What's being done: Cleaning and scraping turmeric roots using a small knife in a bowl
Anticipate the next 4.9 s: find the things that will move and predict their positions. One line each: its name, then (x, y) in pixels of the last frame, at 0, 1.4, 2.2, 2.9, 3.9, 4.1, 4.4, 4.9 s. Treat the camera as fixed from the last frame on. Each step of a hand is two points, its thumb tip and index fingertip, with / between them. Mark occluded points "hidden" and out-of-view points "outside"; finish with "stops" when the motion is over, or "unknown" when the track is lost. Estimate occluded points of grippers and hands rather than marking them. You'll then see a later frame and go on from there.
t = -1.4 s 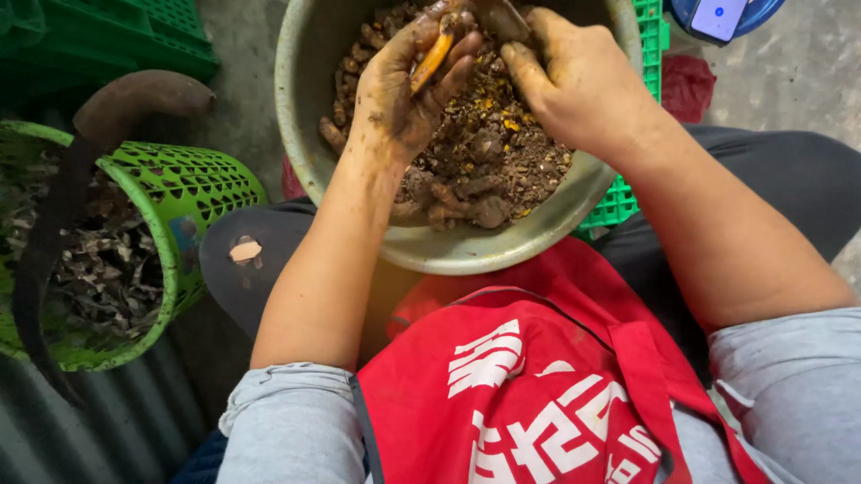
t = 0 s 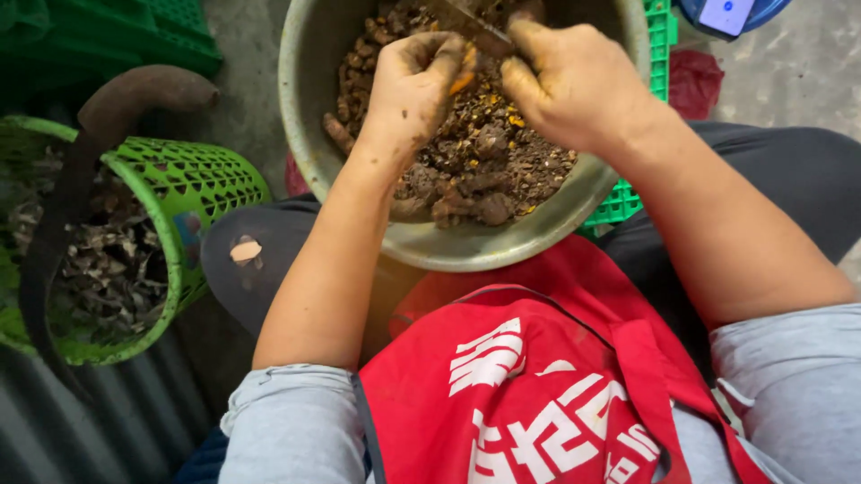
small knife: (471, 27) (505, 15) (498, 11) (485, 19) (500, 9) (447, 39) (440, 36) (444, 27)
long turmeric root: (463, 70) (456, 54) (457, 52) (450, 60) (455, 56) (447, 69) (442, 63) (442, 58)
left hand: (462, 39)/(472, 53) (456, 25)/(476, 42) (452, 30)/(463, 53) (447, 20)/(460, 49) (446, 37)/(445, 33) (440, 45)/(432, 41) (434, 44)/(435, 37) (438, 43)/(433, 46)
right hand: (507, 68)/(524, 61) (518, 46)/(530, 45) (508, 40)/(509, 36) (495, 53)/(500, 55) (505, 51)/(524, 23) (475, 97)/(488, 83) (474, 92)/(488, 75) (477, 84)/(489, 46)

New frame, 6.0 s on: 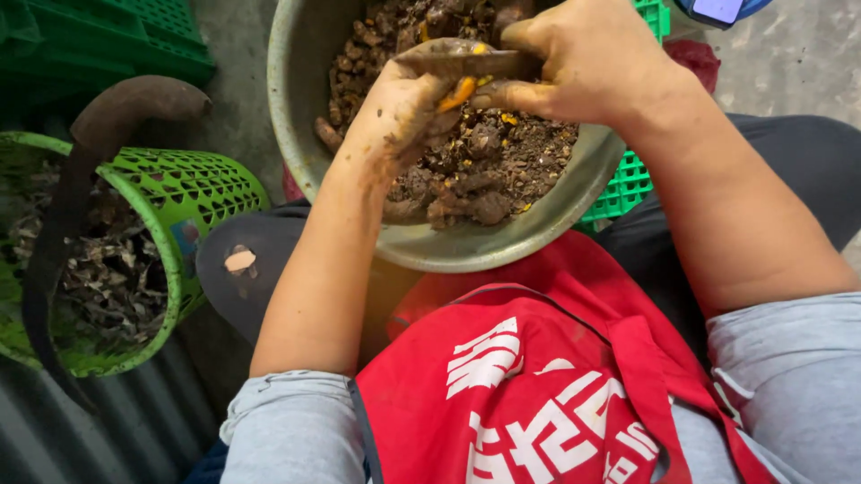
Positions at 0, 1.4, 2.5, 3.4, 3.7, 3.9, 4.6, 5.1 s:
small knife: (474, 63) (495, 14) (430, 87) (442, 79) (417, 49) (415, 86) (410, 94) (412, 108)
long turmeric root: (459, 91) (444, 71) (399, 52) (393, 47) (393, 48) (380, 36) (377, 45) (377, 57)
left hand: (461, 58)/(477, 57) (445, 21)/(467, 61) (390, 3)/(412, 18) (375, 1)/(396, 1) (379, 0)/outside outside (322, 6)/(376, 22) (298, 13)/(365, 55)
right hand: (486, 99)/(532, 73) (468, 103)/(500, 30) (459, 108)/(454, 77) (474, 108)/(481, 90) (452, 88)/(474, 79) (440, 117)/(473, 116) (446, 137)/(466, 129) (433, 147)/(451, 139)

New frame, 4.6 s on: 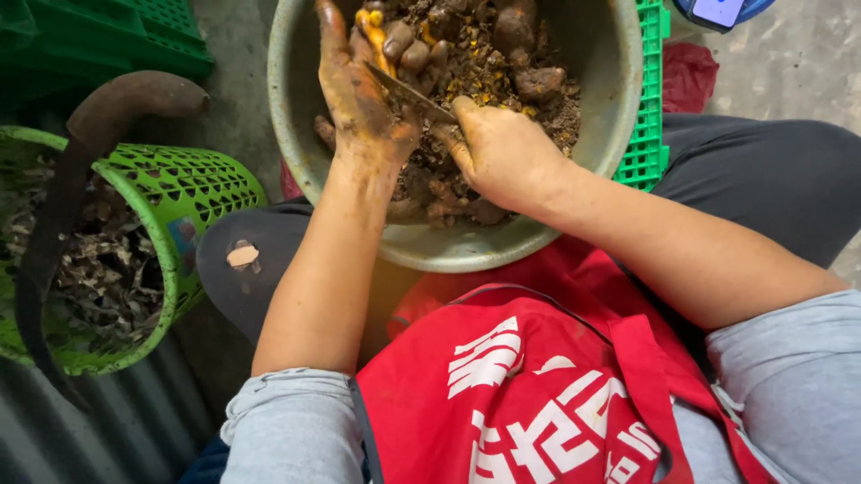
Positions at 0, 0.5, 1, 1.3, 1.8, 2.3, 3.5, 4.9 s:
small knife: (410, 94) (413, 108) (446, 104) (444, 76) (465, 31) (458, 39) (454, 56) (454, 140)
long turmeric root: (378, 44) (379, 57) (369, 38) (387, 38) (423, 44) (424, 52) (422, 60) (414, 49)
left hand: (324, 5)/(377, 22) (299, 12)/(367, 54) outside outside/(387, 8) outside (411, 14)/(417, 5) (417, 16)/(412, 13) (403, 13)/(393, 0)
right hand: (446, 137)/(466, 130) (433, 147)/(451, 140) (493, 126)/(511, 103) (480, 106)/(510, 88) (486, 67)/(508, 48) (489, 77)/(519, 72) (513, 77)/(512, 49) (498, 146)/(513, 135)

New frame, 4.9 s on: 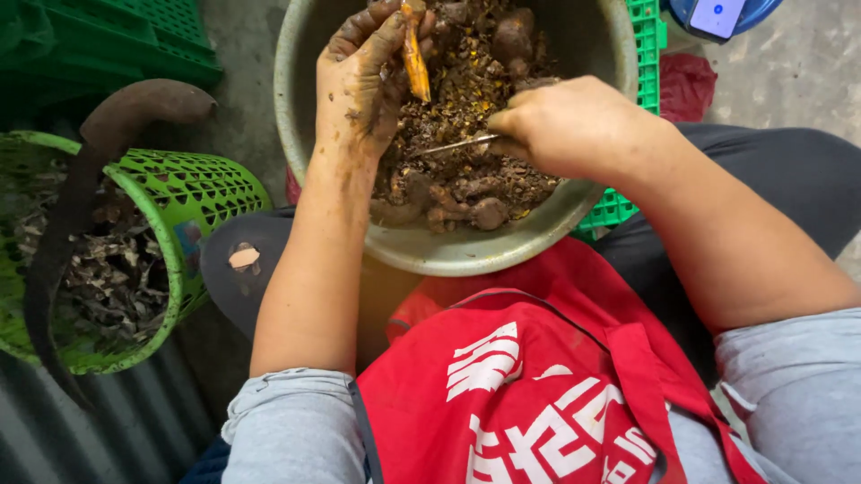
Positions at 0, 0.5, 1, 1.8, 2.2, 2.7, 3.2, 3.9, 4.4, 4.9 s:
small knife: (453, 145) (477, 141) (493, 128) (496, 106) (470, 81) (482, 6) (461, 6) (449, 50) (447, 32) (455, 15)
long turmeric root: (414, 56) outside hidden hidden hidden hidden hidden hidden hidden hidden
small muddy turmeric root: hidden hidden hidden (393, 74) (405, 61) (431, 36) (440, 31) (427, 43) (432, 43) (445, 55)
left hand: (404, 22)/(394, 10) (456, 42)/(455, 37) (411, 38)/(409, 2) (402, 93)/(404, 56) (413, 81)/(423, 60) (429, 53)/(425, 18) (442, 46)/(440, 11) (449, 60)/(430, 38) (458, 59)/(431, 49) (456, 66)/(440, 45)
right hand: (496, 151)/(512, 141) (551, 135)/(529, 136) (526, 141)/(544, 127) (556, 124)/(538, 112) (523, 112)/(533, 99) (535, 78)/(508, 14) (517, 77)/outside (480, 81)/(467, 5) (474, 76)/(466, 18) (494, 57)/outside

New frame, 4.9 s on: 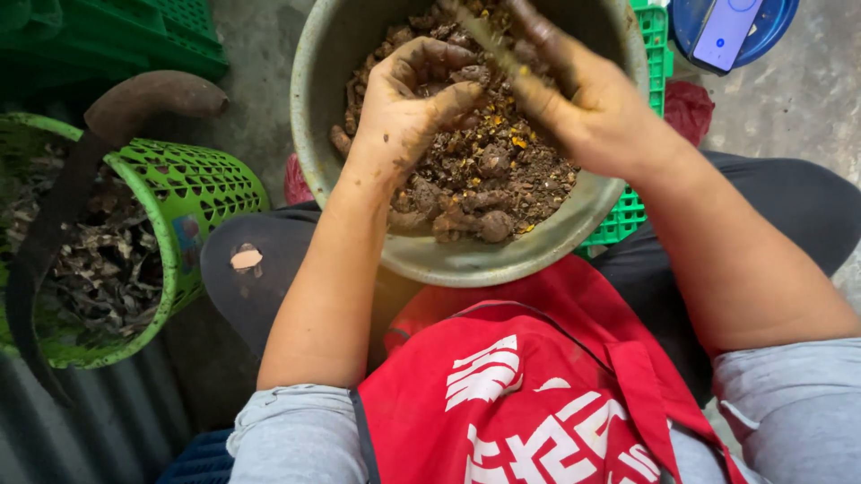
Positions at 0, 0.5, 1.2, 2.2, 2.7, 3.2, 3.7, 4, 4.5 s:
small knife: (484, 38) (469, 72) (472, 74) (469, 42) (460, 55) (465, 65) (474, 78) (475, 66) (475, 55)
small muddy turmeric root: (470, 74) (465, 48) (477, 59) (475, 74) (470, 72) (477, 67) (486, 76) (487, 70) (480, 74)
left hand: (479, 85)/(465, 64) (452, 54)/(454, 25) (464, 76)/(470, 42) (465, 74)/(473, 52) (456, 70)/(466, 34) (465, 74)/(470, 41) (466, 89)/(466, 55) (471, 75)/(475, 38) (466, 73)/(469, 40)
right hand: (519, 81)/(520, 7) (505, 109)/(487, 43) (499, 106)/(486, 43) (495, 84)/(485, 32) (489, 92)/(480, 26) (500, 102)/(487, 39) (508, 114)/(484, 63) (505, 101)/(490, 32) (499, 94)/(492, 30)

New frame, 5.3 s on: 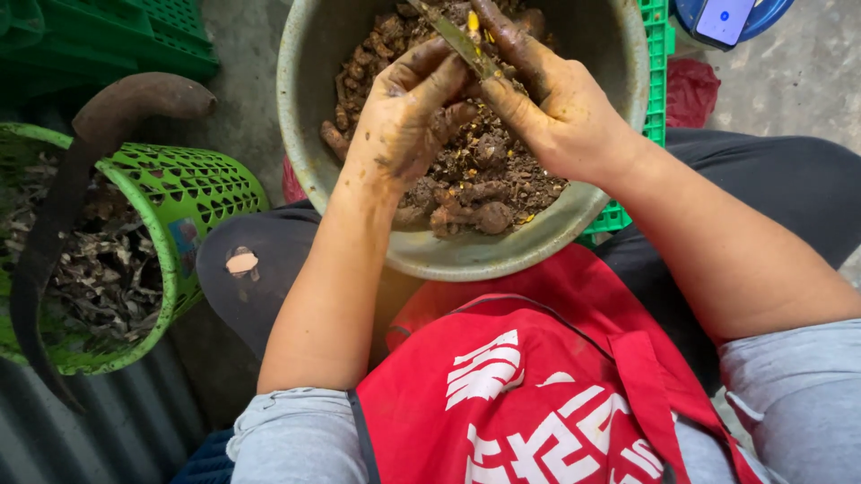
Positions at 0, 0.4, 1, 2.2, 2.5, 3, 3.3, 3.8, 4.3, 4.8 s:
small knife: (456, 39) (451, 49) (452, 39) (502, 33) (468, 43) (471, 45) (471, 46) (478, 59) (504, 31) hidden
small muddy turmeric root: (471, 65) (470, 67) (467, 68) (460, 46) (472, 64) (478, 62) (478, 62) (482, 72) (473, 53) (465, 46)
left hand: (459, 66)/(466, 48) (474, 70)/(485, 68) (470, 71)/(481, 70) (446, 44)/(462, 55) (460, 60)/(474, 61) (464, 65)/(475, 63) (464, 68)/(475, 61) (461, 69)/(469, 61) (464, 69)/(468, 44) (461, 68)/(463, 35)
right hand: (485, 83)/(479, 12) (484, 88)/(470, 23) (481, 79)/(463, 28) (528, 50)/(510, 38) (472, 94)/(506, 52) (484, 83)/(519, 58) (492, 92)/(522, 62) (482, 90)/(526, 71) (500, 63)/(508, 54) (509, 63)/(493, 20)

